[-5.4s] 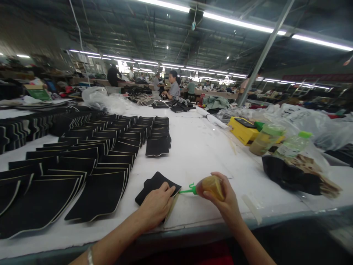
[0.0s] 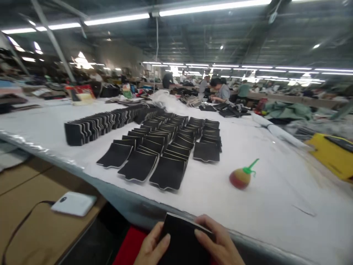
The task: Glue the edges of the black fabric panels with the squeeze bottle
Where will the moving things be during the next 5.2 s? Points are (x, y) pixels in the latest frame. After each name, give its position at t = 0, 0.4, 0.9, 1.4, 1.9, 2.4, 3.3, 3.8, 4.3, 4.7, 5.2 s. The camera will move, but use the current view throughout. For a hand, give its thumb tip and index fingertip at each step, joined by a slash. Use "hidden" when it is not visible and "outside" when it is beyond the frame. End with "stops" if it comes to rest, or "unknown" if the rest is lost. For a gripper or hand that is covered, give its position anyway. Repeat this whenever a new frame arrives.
black fabric panel pair: (185, 241) outside outside outside outside outside outside outside outside outside outside
right hand: (197, 230)/(194, 231) (200, 263)/(197, 264) outside outside outside outside outside outside outside outside outside

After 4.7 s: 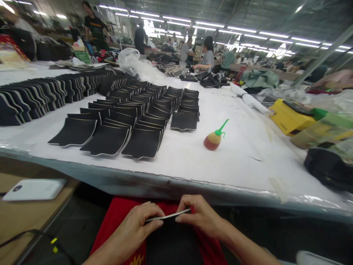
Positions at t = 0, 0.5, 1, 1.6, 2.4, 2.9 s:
black fabric panel pair: (172, 241) (175, 240) (174, 240) (175, 240) (172, 240) (164, 239)
left hand: (166, 219)/(167, 226) (171, 219)/(171, 228) (170, 219)/(171, 227) (171, 219)/(169, 228) (166, 225)/(170, 222) (153, 220)/(153, 225)
right hand: (176, 220)/(178, 218) (182, 218)/(184, 217) (181, 223)/(182, 212) (186, 222)/(181, 213) (195, 194)/(197, 209) (173, 215)/(167, 203)

